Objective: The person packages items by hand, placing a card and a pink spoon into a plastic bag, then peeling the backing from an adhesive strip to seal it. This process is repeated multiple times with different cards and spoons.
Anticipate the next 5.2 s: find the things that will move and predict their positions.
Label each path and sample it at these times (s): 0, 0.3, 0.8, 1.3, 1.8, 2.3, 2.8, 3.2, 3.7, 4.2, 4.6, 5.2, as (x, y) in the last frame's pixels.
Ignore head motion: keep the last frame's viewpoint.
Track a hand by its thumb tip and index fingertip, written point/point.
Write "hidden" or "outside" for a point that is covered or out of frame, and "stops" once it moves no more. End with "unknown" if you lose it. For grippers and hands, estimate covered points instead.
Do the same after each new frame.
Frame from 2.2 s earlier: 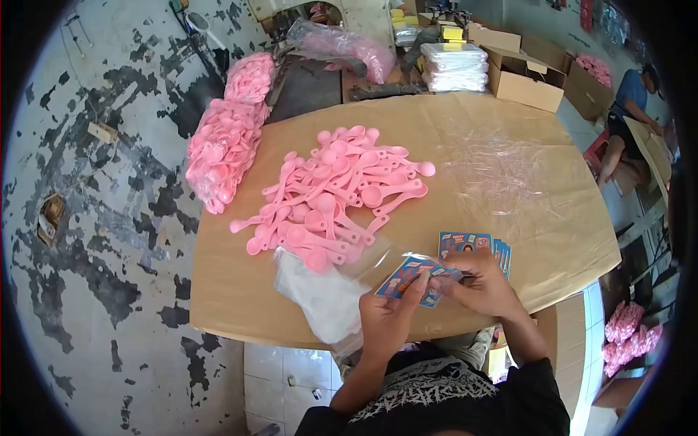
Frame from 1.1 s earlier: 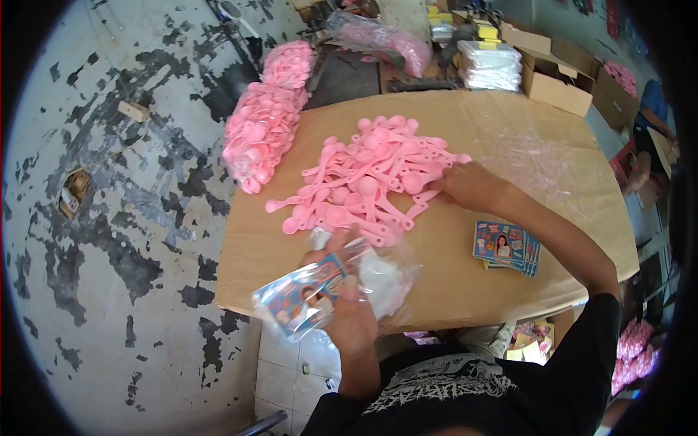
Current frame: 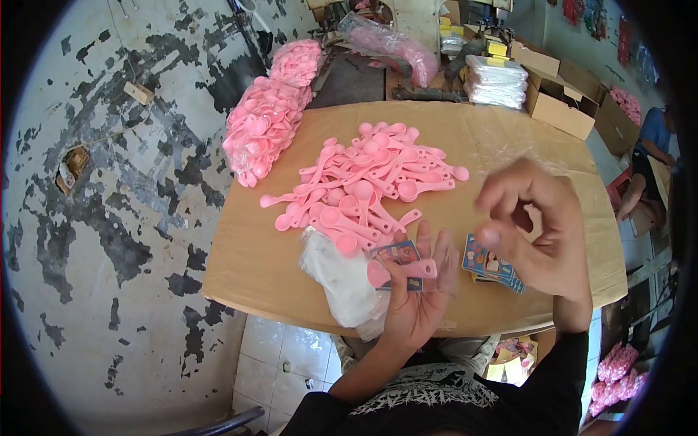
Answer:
blue picture card with yellow back: (397, 266) (449, 239) (464, 263) (470, 283) (462, 295) (461, 279) (461, 288) (457, 280) (466, 274) (475, 269) (472, 277) (476, 276)
clear plastic bag: (412, 265) (456, 233) (456, 244) (466, 268) (463, 284) (454, 254) (458, 264) (454, 254) (466, 262) (474, 260) (472, 275) (476, 275)
pink plastic spoon: (400, 271) (444, 248) (437, 252) (460, 263) (454, 263) (449, 263) (451, 269) (449, 264) (459, 245) (462, 243) (466, 249) hidden
left hand: (379, 261)/(395, 229) (395, 257)/(440, 221) (458, 271)/(456, 247) (445, 253)/(444, 229) (449, 266)/(445, 240) (435, 250)/(441, 236) (441, 256)/(447, 242) (435, 250)/(445, 243) (444, 245)/(450, 234) (451, 250)/(459, 237) (447, 256)/(461, 254) (467, 286)/(465, 252)
right hand: (463, 262)/(473, 212) (478, 231)/(491, 227) (478, 187)/(467, 154) (470, 225)/(466, 212) (466, 240)/(474, 229) (522, 162)/(514, 157) (529, 247)/(521, 247) (553, 175)/(544, 161) (474, 246)/(468, 239) (486, 241)/(476, 231) (500, 259)/(490, 261) (485, 272)/(474, 245)

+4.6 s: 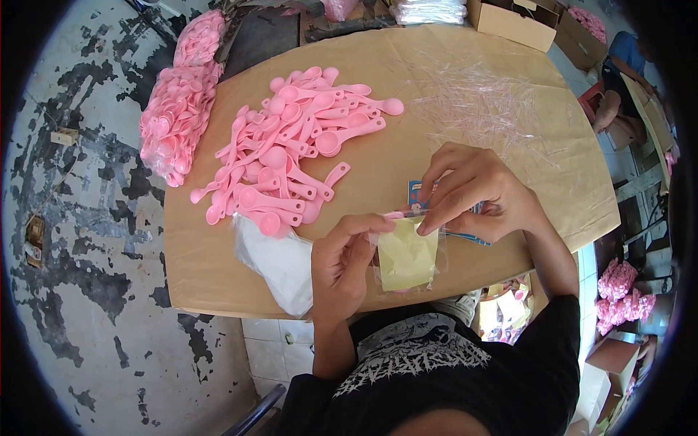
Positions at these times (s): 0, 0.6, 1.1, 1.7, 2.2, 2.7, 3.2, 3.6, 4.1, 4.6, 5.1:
blue picture card with yellow back: (423, 196) (423, 196) (423, 196) (423, 196) (423, 196) (423, 196) (426, 197) (427, 197) (358, 216) (317, 229) (331, 237)
clear plastic bag: hidden hidden hidden (302, 256) (313, 262) (298, 254) (351, 265) (317, 256) (288, 258) (275, 251) (272, 262)
left hand: (368, 232)/(387, 225) (405, 264)/(393, 221) (288, 295)/(281, 280) (282, 291)/(277, 277) (297, 295)/(279, 276) (298, 288)/(292, 278) (340, 274)/(342, 234) (304, 249)/(308, 227) (260, 251)/(267, 221) (264, 249)/(269, 218) (255, 251)/(258, 224)
right hand: (447, 220)/(429, 230) (421, 249)/(398, 216) (303, 262)/(311, 235) (307, 225)/(308, 219) (323, 231)/(331, 229) (292, 218)/(299, 216) (347, 243)/(337, 226) (447, 195)/(450, 183) (381, 212)/(376, 207) (337, 240)/(337, 232) (347, 236)/(347, 234)

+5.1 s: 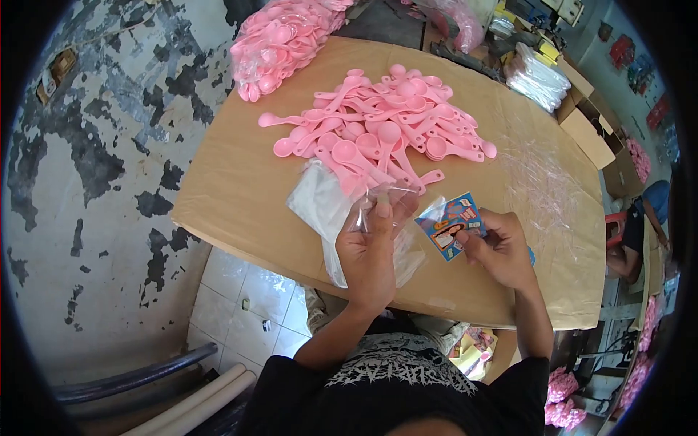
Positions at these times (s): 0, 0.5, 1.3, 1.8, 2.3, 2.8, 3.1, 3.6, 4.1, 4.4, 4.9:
blue picture card with yellow back: (450, 227) (446, 220) (429, 233) (367, 279) (297, 236) (325, 231) (318, 237) (345, 251) (531, 182) (477, 254) (477, 273)
clear plastic bag: (390, 223) (390, 222) (426, 221) (393, 276) (330, 234) (345, 229) (349, 235) (386, 249) (552, 168) (486, 215) (483, 245)
pink plastic spoon: hidden hidden (455, 149) (455, 149) (422, 151) (428, 221) (482, 211) (470, 261) (543, 197) (483, 233) (495, 250)
left hand: (383, 205)/(389, 181) (390, 208)/(398, 190) (448, 246)/(450, 227) (413, 290)/(402, 240) (334, 247)/(302, 196) (332, 229)/(326, 184) (338, 239)/(313, 188) (394, 266)/(349, 196) (469, 291)/(414, 177) (475, 250)/(474, 221) (458, 226)/(464, 202)
right hand: (459, 232)/(454, 231) (454, 231)/(449, 228) (448, 251)/(439, 236) (422, 268)/(420, 266) (425, 164)/(432, 164) (456, 225)/(448, 220) (504, 208)/(499, 207) (477, 272)/(469, 250) (568, 173)/(576, 181) (518, 188)/(521, 183) (509, 219)/(502, 191)

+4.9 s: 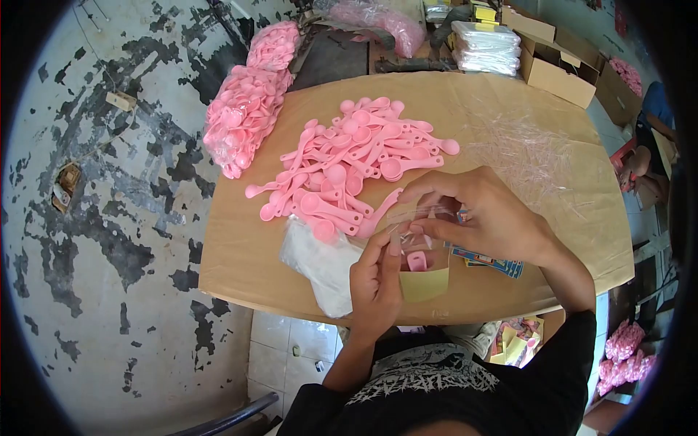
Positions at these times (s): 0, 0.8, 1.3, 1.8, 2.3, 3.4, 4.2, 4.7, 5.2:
blue picture card with yellow back: (423, 283) (435, 297) (426, 276) (433, 277) (444, 273) (457, 261) (447, 278) (499, 275) hidden
clear plastic bag: (420, 256) (439, 269) (425, 246) (434, 248) (442, 244) (455, 250) (449, 269) (503, 266) hidden
pink plastic spoon: (417, 262) (436, 265) (428, 249) (437, 251) (448, 247) (451, 228) (448, 241) hidden hidden
left hand: (396, 245)/(402, 219) (424, 240)/(429, 219) (404, 223)/(416, 209) (409, 222)/(420, 203) (421, 223)/(425, 199) (437, 231)/(445, 216) (427, 252)/(435, 247) (407, 284)/(400, 261) (300, 311)/(301, 298)
right hand: (431, 227)/(411, 204) (443, 217)/(444, 208) (545, 119)/(534, 101) (551, 144)/(542, 123) (479, 232)/(463, 206) (476, 222)/(462, 214) (492, 248)/(474, 253) (518, 255)/(514, 229) (549, 271)/(549, 263)

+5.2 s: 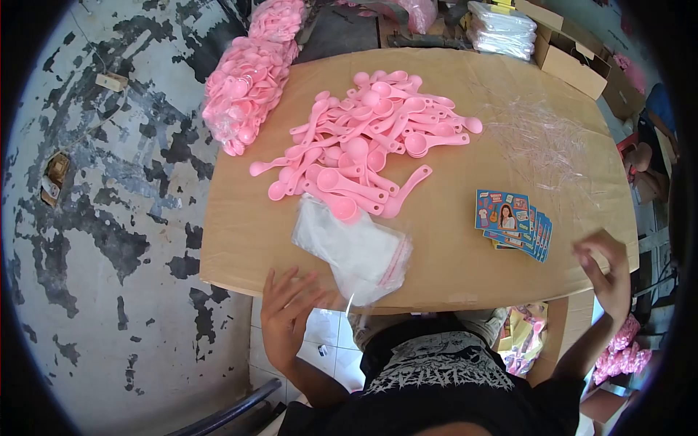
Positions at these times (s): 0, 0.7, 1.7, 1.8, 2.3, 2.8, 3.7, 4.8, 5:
blue picture card with yellow back: (503, 211) (503, 211) (488, 212) (470, 222) (407, 247) (293, 299) (314, 270) (465, 276) (483, 283)
clear plastic bag: hidden (371, 241) (401, 231) (395, 237) (404, 240) (317, 293) (341, 265) (465, 240) (478, 253)
pink plastic spoon: hidden hidden hidden hidden (428, 143) (428, 143) (388, 251) (460, 252) (483, 260)
left hand: (320, 301)/(322, 287) (401, 273)/(419, 240) (411, 219)/(423, 205) (409, 223)/(419, 206) (432, 261)/(421, 215) (336, 315)/(310, 273) (341, 270)/(318, 224) (477, 272)/(480, 250) (471, 261)/(476, 230)
right hand: (580, 257)/(580, 248) (439, 280)/(439, 274) (505, 217)/(496, 213) (490, 227)/(481, 221) (435, 260)/(428, 254) (371, 258)/(380, 253) (418, 264)/(406, 242) (486, 220)/(476, 177) (487, 218)/(478, 187)

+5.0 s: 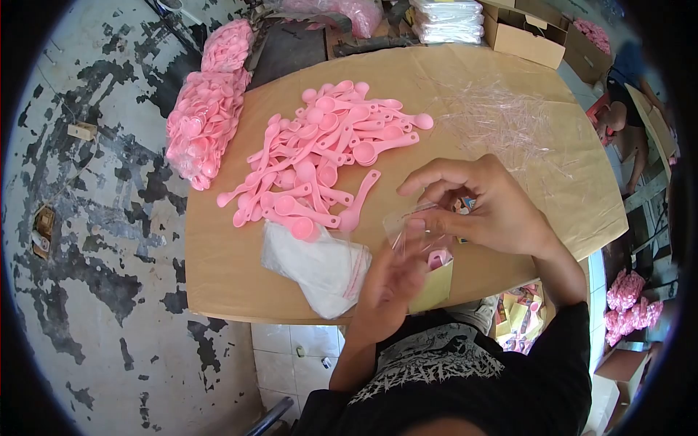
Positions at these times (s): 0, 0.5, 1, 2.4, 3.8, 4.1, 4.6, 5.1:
blue picture card with yellow back: (432, 286) (434, 283) (422, 281) (444, 254) (446, 277) hidden hidden hidden
clear plastic bag: (422, 256) (432, 259) (415, 253) (442, 243) (446, 268) (501, 318) hidden hidden
pink plastic spoon: (438, 259) (438, 255) (427, 258) (441, 219) hidden hidden hidden hidden
clear plastic bag: hidden hidden hidden hidden hidden hidden (321, 267) (389, 295)
left hand: (420, 265)/(423, 231) (412, 239)/(408, 210) (373, 232)/(389, 212) (415, 227)/(421, 202) (435, 266)/(422, 252) (333, 304)/(324, 287) (334, 305)/(330, 291) (394, 282)/(393, 247)
right hand: (421, 222)/(406, 192) (435, 219)/(426, 206) (565, 185)/(556, 186) (454, 216)/(442, 207) (460, 266)/(451, 234) (499, 277)/(490, 257) (348, 243)/(351, 234) (417, 279)/(402, 268)

